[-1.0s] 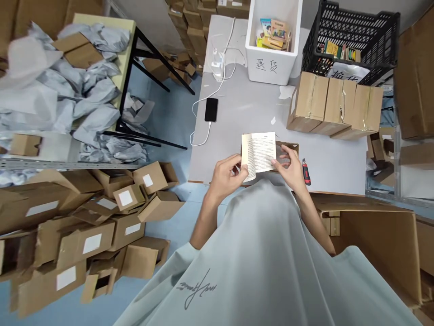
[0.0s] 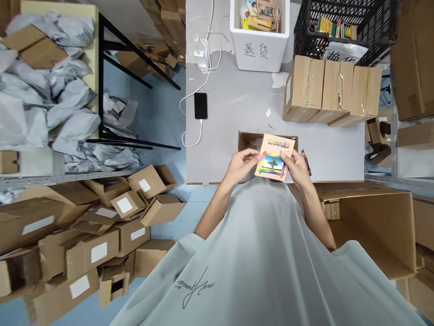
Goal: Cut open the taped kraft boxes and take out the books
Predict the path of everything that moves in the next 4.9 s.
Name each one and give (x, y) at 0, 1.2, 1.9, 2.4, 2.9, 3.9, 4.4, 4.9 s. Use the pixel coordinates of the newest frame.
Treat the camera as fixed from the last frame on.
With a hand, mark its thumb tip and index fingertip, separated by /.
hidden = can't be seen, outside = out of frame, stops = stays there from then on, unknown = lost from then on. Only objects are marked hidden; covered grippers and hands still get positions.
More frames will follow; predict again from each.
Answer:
small peach picture book: (275, 158) (274, 135) (282, 145) (272, 133) (267, 149) (276, 146) (267, 138) (275, 148)
left hand: (264, 155)/(261, 157) (271, 147)/(269, 148) (269, 150)/(267, 152) (274, 159)/(273, 154) (258, 157)/(257, 158) (263, 155)/(262, 150) (266, 153)/(264, 150) (261, 154)/(255, 142)
right hand: (281, 153)/(277, 149) (284, 149)/(285, 139) (288, 154)/(284, 159) (267, 162)/(268, 148) (274, 157)/(269, 155) (283, 156)/(281, 163) (280, 157)/(276, 144) (283, 154)/(279, 151)

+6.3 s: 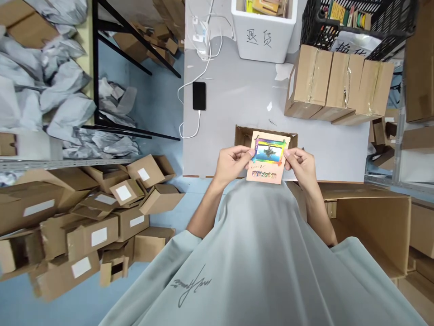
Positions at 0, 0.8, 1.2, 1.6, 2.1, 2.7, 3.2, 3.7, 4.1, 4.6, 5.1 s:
open kraft box with foam wrap: (249, 140) (249, 140) (249, 140) (249, 140) (249, 140) (249, 140) (249, 140) (262, 142) (264, 145) (264, 150) (217, 161)
small peach picture book: (268, 158) (263, 143) (273, 132) (271, 145) (271, 127) outside stops
left hand: (257, 151)/(255, 156) (252, 149)/(245, 137) (266, 150)/(265, 142) (273, 147)/(270, 141) (279, 127)/(275, 123) (246, 92)/(239, 81) (259, 148)/(260, 143) (250, 158)/(252, 152) (236, 148)/(236, 142) (234, 158)/(235, 155) (160, 197)/(162, 195)
right hand: (284, 150)/(282, 159) (279, 151)/(274, 149) (292, 144)/(289, 145) (294, 148)/(288, 148) (302, 128)/(293, 129) (286, 95)/(283, 94) (277, 119)/(274, 121) (268, 124)/(269, 120) (287, 134)/(277, 137) (289, 159)/(294, 158) (226, 175)/(238, 170)

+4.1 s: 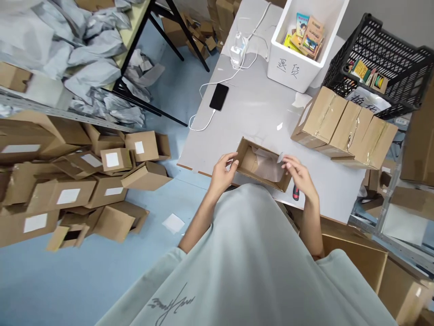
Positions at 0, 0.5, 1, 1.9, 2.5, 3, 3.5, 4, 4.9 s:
open kraft box with foam wrap: (263, 164) (263, 167) (210, 166) (48, 197) (2, 220) (20, 247) (45, 247) (45, 247) hidden
left hand: (236, 161)/(238, 154) (232, 167)/(233, 165) (147, 185)/(150, 184) outside outside outside outside outside (166, 307)/(181, 291)
right hand: (287, 163)/(277, 161) (283, 184)/(288, 184) (219, 184)/(231, 180) outside outside outside outside outside (167, 263)/(184, 249)

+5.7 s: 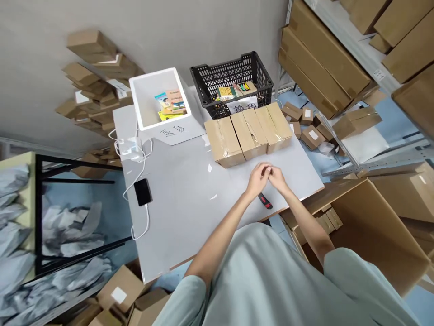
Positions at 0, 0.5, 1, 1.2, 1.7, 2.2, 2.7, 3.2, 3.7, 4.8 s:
taped kraft box with white label: (274, 127) (272, 125) (280, 152) (272, 171) (208, 211) (216, 206) (208, 212) (209, 213) (208, 209) (213, 218)
left hand: (271, 168)/(272, 168) (275, 144)/(272, 145) (272, 173)/(269, 167) (254, 179)/(254, 169) (185, 212)/(185, 203) (202, 232)/(201, 221) (203, 235)/(193, 224) (191, 233)/(188, 226) (201, 239)/(195, 228) (183, 238)/(188, 231)
right hand: (262, 171)/(261, 173) (279, 138)/(282, 132) (279, 170)/(285, 164) (262, 193)/(271, 180) (181, 252)/(193, 233) (231, 204)/(241, 197) (226, 225)/(234, 210) (227, 207)/(233, 200) (225, 225)/(233, 209) (237, 205)/(240, 200)

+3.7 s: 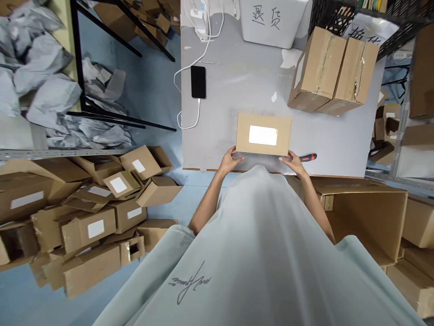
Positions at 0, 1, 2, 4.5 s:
taped kraft box with white label: (263, 135) (263, 147) (261, 138) (266, 141)
left hand: (244, 157)/(238, 146) (231, 148)/(233, 145) (236, 144)/(236, 143) (250, 143)/(244, 135)
right hand: (278, 158)/(281, 149) (293, 148)/(290, 145) (284, 149)/(282, 146) (286, 144)/(281, 137)

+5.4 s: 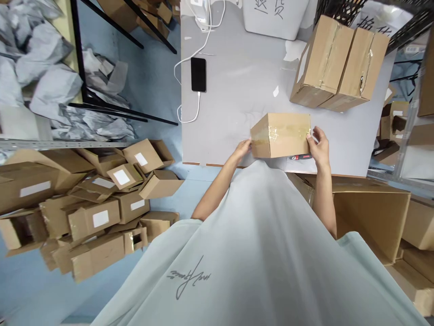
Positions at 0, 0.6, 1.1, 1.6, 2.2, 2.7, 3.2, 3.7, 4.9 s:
red and black utility knife: (302, 157) (302, 157) (302, 157) (302, 157) (302, 157) (302, 157) (302, 157) (305, 154) (245, 136)
taped kraft box with white label: (281, 135) (278, 134) (270, 138) (268, 129) (264, 134) (266, 134) (263, 132) (263, 136) (259, 137)
left hand: (253, 135)/(253, 142) (252, 135)/(249, 130) (242, 130)/(241, 127) (240, 119)/(238, 116) (243, 134)/(237, 126) (244, 117)/(242, 116) (238, 142)/(236, 129) (245, 142)/(234, 122) (245, 148)/(246, 128)
right hand: (306, 133)/(309, 126) (304, 137)/(300, 130) (299, 133)/(291, 133) (301, 129)/(291, 130) (290, 136)/(291, 135) (296, 125)/(288, 126) (288, 148)/(285, 140) (304, 159)/(299, 154) (249, 141)/(255, 139)

